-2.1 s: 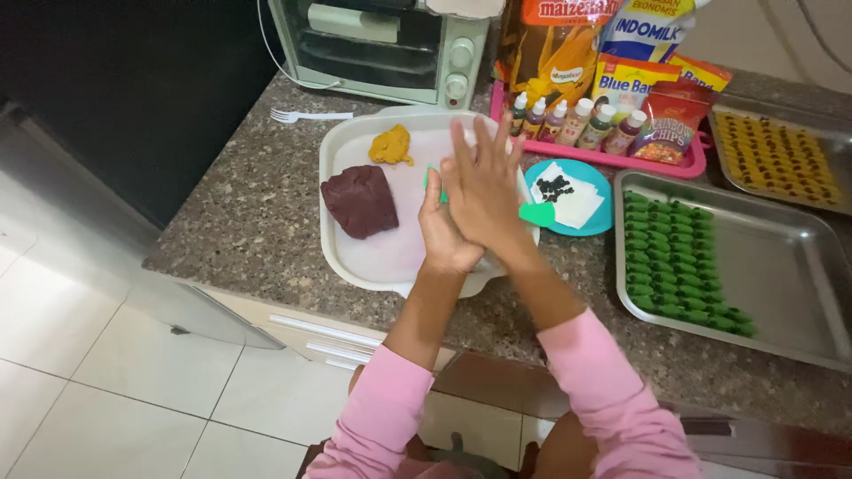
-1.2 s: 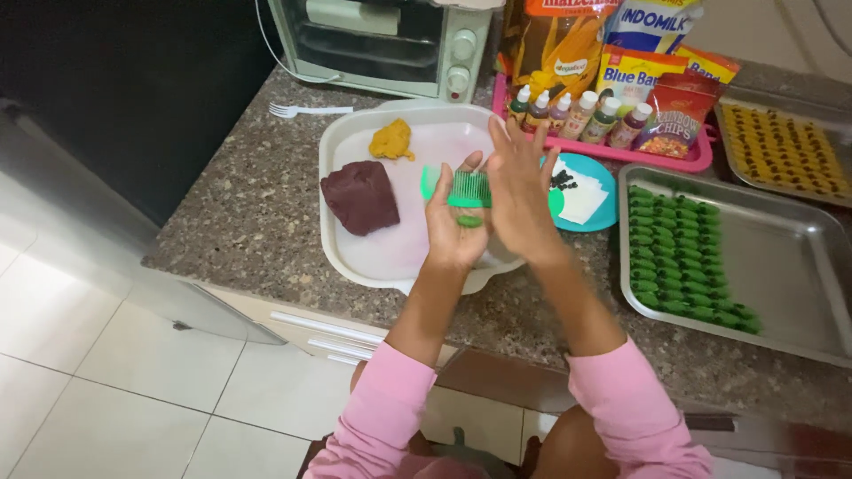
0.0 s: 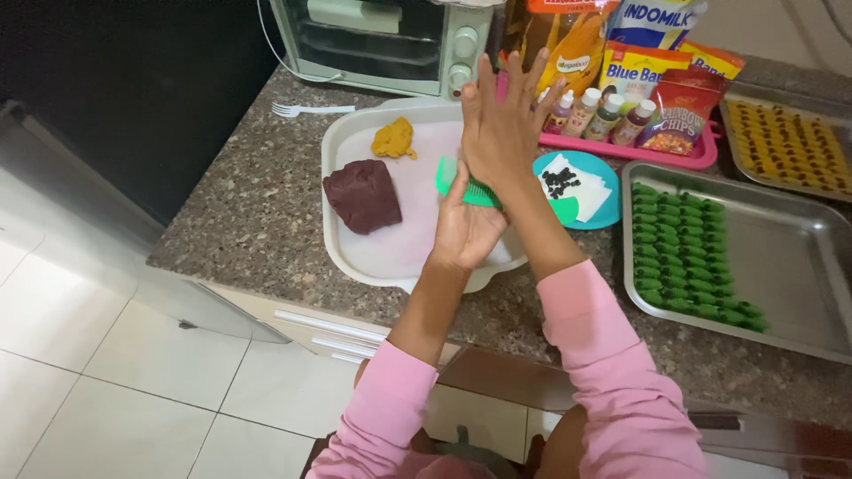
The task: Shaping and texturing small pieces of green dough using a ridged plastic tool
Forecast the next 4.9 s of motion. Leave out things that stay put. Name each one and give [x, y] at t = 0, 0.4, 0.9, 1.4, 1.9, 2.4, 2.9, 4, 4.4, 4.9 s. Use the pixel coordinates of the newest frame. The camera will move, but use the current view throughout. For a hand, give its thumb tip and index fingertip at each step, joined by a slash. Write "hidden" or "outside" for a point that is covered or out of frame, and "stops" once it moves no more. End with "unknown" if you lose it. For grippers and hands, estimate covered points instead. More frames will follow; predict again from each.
small green dough piece: hidden [479, 176] [474, 184] [478, 180] [483, 177] [485, 177] [482, 176] [459, 177] [459, 177] [483, 180]
left hand: [464, 160]/[505, 148] [457, 155]/[491, 133] [452, 157]/[489, 137] [451, 153]/[499, 145] [462, 160]/[494, 140] [469, 163]/[497, 143] [465, 162]/[492, 141] [440, 168]/[462, 140] [441, 167]/[464, 140] [466, 167]/[492, 146]
right hand: [468, 87]/[484, 54] [489, 155]/[491, 131] [475, 192]/[477, 182] [462, 119]/[468, 106] [526, 115]/[529, 128] [495, 186]/[498, 176] [496, 190]/[492, 176] [580, 192]/[581, 185] [579, 192]/[579, 194] [501, 177]/[506, 172]

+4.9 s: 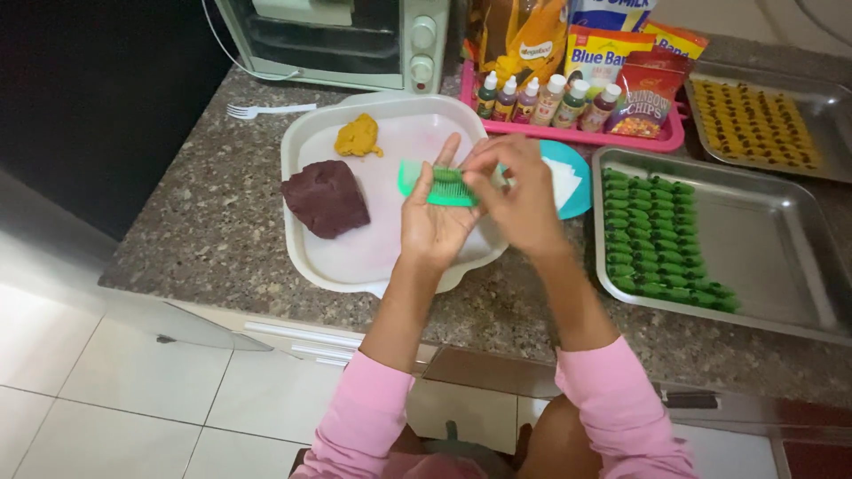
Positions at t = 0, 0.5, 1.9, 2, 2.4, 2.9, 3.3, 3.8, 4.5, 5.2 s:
green plastic comb: [462, 189] [469, 192] [482, 202] [480, 202] [476, 202] [471, 199] [472, 197] [472, 199] [487, 201] [492, 202]
small green dough piece: [447, 176] [447, 174] [463, 181] [464, 181] [466, 183] [462, 182] [462, 180] [465, 179] [704, 221] [718, 276]
left hand: [429, 163]/[454, 140] [436, 161]/[462, 138] [449, 163]/[482, 147] [448, 165]/[480, 149] [457, 168]/[484, 159] [449, 161]/[478, 162] [445, 157]/[480, 148] [442, 160]/[481, 147] [445, 158]/[492, 149] [453, 160]/[501, 153]
right hand: [461, 173]/[465, 167] [448, 182]/[454, 178] [532, 157]/[532, 152] [494, 163]/[500, 156] [470, 176]/[470, 174] [460, 185]/[462, 179] [454, 196]/[460, 173] [461, 187]/[466, 174] [705, 226]/[706, 211] [731, 277]/[725, 271]

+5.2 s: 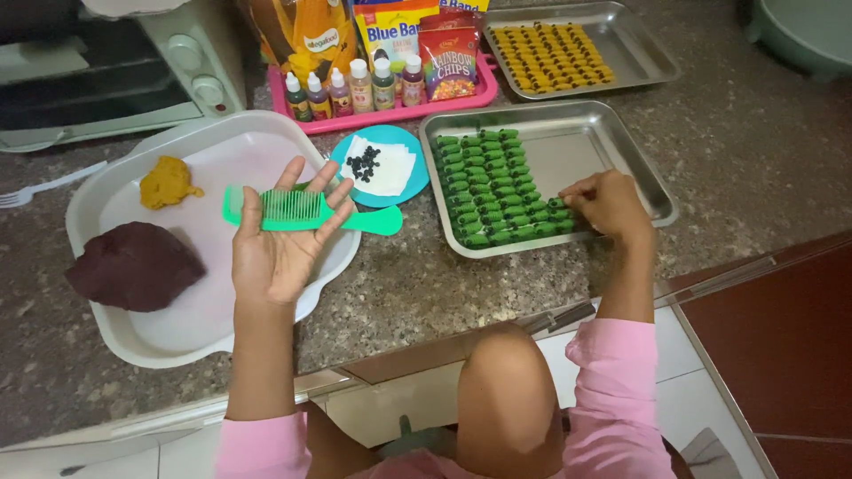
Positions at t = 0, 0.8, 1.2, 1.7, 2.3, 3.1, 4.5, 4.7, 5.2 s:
green plastic comb: [311, 213] [253, 203] [253, 202] [259, 202] stops
small green dough piece: hidden hidden hidden hidden [315, 226] [257, 244] stops
left hand: [246, 186]/[301, 162] [177, 217]/[196, 169] [180, 217]/[195, 169] [187, 214]/[204, 167] [183, 213]/[199, 167] [191, 209]/[207, 168] [191, 209]/[206, 168] stops
right hand: [566, 200]/[561, 196] [429, 186]/[412, 180] [331, 211]/[320, 188] [339, 210]/[319, 195] [338, 222]/[313, 217] [343, 221]/[329, 213] [341, 207]/[333, 190] [342, 213]/[329, 204] [342, 226]/[324, 222]

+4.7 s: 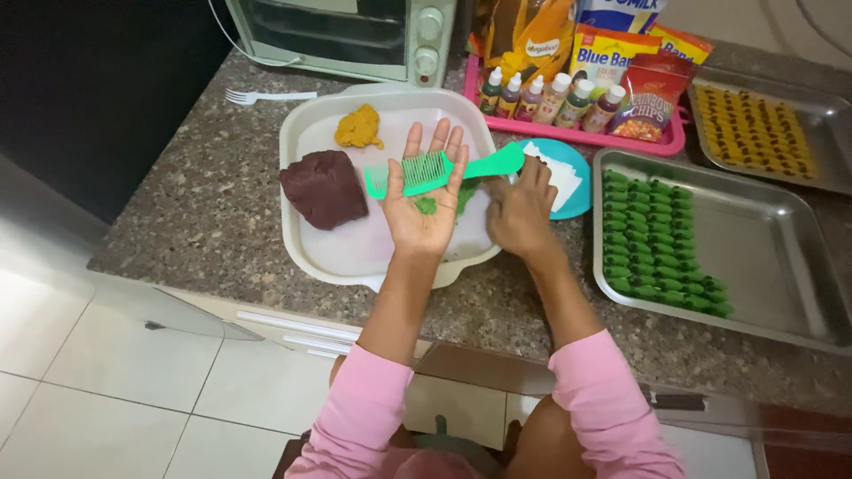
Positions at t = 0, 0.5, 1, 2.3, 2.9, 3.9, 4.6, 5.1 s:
green plastic comb: [445, 170] [442, 172] [443, 168] [452, 169] [453, 170] [459, 169] [461, 174] [467, 177]
left hand: [391, 156]/[417, 126] [388, 160]/[414, 128] [390, 152]/[415, 122] [404, 146]/[435, 115] [404, 147]/[432, 113] [415, 146]/[441, 115] [417, 146]/[451, 119] [429, 149]/[464, 125]
right hand: [496, 205]/[485, 193] [491, 217]/[475, 207] [456, 218]/[426, 197] [427, 198]/[425, 189] [437, 208]/[436, 205] [442, 202]/[436, 188] [435, 205]/[432, 190] [437, 210]/[440, 196]

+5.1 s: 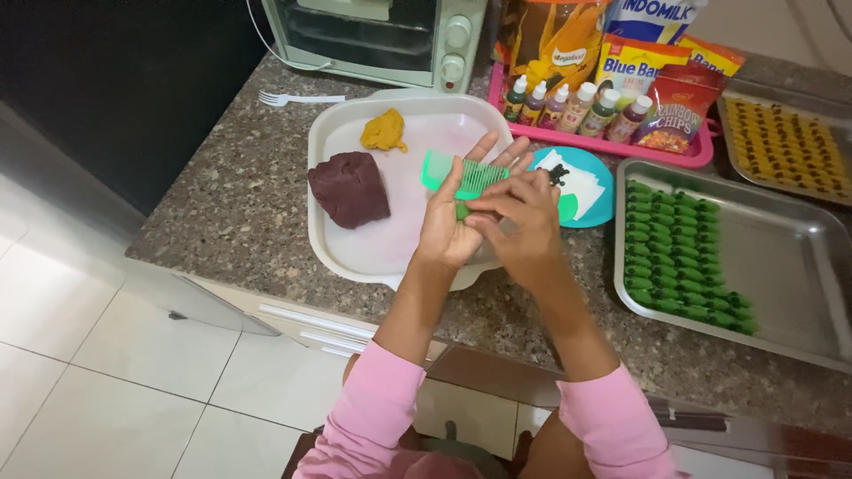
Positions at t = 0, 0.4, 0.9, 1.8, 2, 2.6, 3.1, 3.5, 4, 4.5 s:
small green dough piece: [462, 210] hidden hidden [463, 216] [461, 215] [457, 213] hidden hidden hidden [470, 170]
left hand: [458, 157]/[493, 133] [446, 140]/[494, 129] [422, 152]/[471, 117] [424, 154]/[477, 138] [419, 157]/[471, 142] [409, 153]/[466, 138] [403, 152]/[459, 136] [421, 160]/[471, 137] [427, 152]/[481, 129] [436, 152]/[483, 137]
right hand: [464, 217]/[467, 203] [446, 147]/[437, 100] [366, 166]/[368, 103] [450, 128]/[463, 80] [428, 171]/[444, 119] [458, 125]/[473, 90] [448, 145]/[465, 101] [431, 130]/[443, 87] [444, 110]/[456, 75] [459, 85]/[470, 71]

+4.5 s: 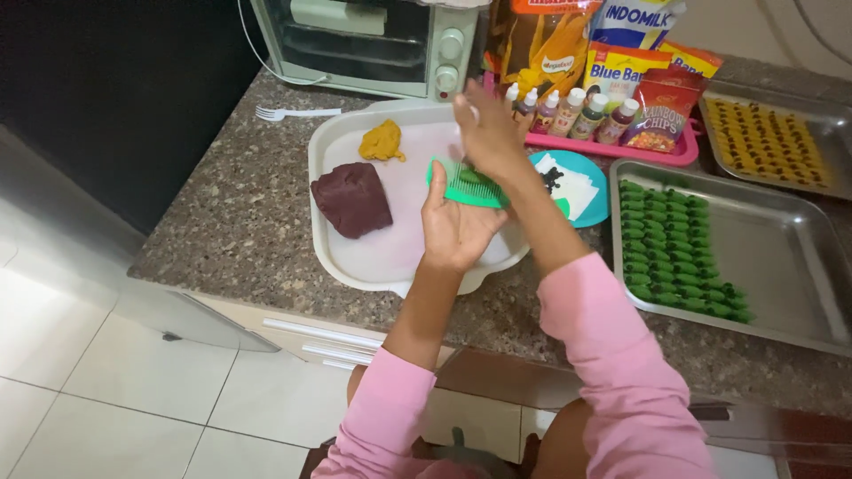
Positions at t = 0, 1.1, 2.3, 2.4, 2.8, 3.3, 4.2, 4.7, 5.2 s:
small green dough piece: [471, 176] [473, 186] [477, 177] [477, 177] [477, 178] [446, 175] [449, 176] [449, 176] [458, 176]
left hand: [438, 160]/[484, 144] [429, 155]/[482, 149] [457, 161]/[484, 142] [460, 167]/[482, 149] [461, 166]/[485, 149] [425, 165]/[446, 140] [427, 165]/[448, 139] [428, 165]/[449, 139] [438, 162]/[462, 138]
right hand: [458, 95]/[466, 81] [461, 199]/[466, 152] [487, 188]/[490, 167] [483, 189]/[486, 173] [486, 187]/[495, 168] [584, 171]/[582, 161] [559, 200]/[545, 200] [558, 202]/[554, 199] [588, 175]/[584, 174]

